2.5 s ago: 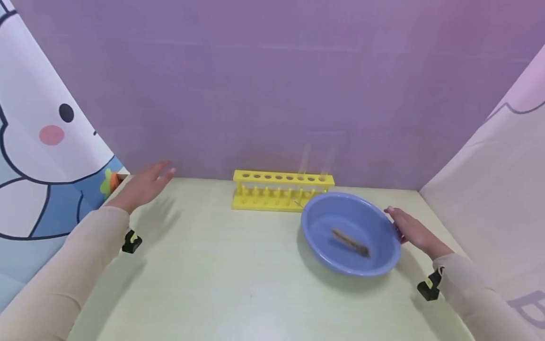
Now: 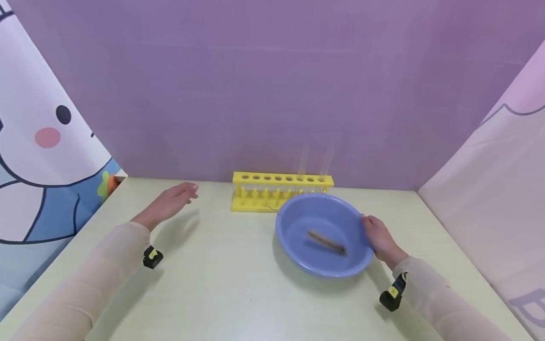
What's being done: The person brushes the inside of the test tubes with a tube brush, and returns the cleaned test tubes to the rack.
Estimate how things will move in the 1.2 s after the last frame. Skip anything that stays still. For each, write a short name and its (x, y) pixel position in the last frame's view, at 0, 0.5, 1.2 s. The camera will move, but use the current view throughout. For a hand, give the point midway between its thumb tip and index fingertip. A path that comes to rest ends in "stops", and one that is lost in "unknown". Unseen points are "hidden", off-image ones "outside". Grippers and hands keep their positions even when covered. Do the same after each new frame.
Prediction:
blue plastic basin: (324, 235) (311, 234) (303, 233)
left hand: (194, 186) (198, 188) (205, 190)
right hand: (359, 221) (346, 218) (337, 216)

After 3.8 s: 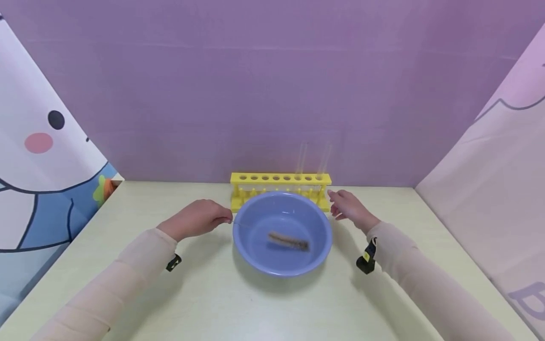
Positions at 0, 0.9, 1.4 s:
right hand: (329, 196) (326, 169) (319, 164)

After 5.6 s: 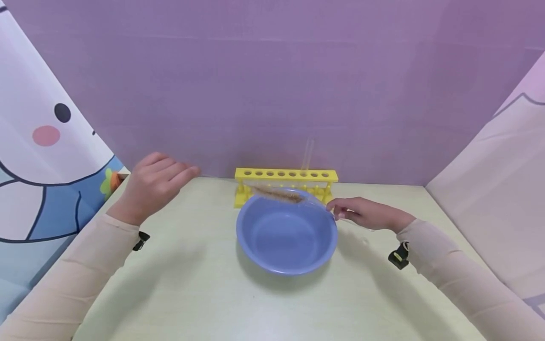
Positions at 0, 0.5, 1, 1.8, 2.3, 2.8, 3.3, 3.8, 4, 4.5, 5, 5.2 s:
wire tube brush with brown bristles: (258, 190) (259, 191) (258, 191) (258, 193) (258, 197) (262, 198) (267, 197) (270, 197) stops
clear glass test tube: (335, 212) (334, 212) (335, 211) (333, 212) (332, 216) (330, 216) (330, 214) (329, 209) (327, 207) stops
left hand: (196, 170) (198, 174) (196, 173) (195, 173) (194, 173) (202, 175) (209, 177) (213, 179) (212, 178) (209, 182) (212, 188) (214, 190)
right hand: (331, 216) (328, 216) (328, 215) (326, 217) (325, 219) (324, 219) (321, 218) (321, 214) stops

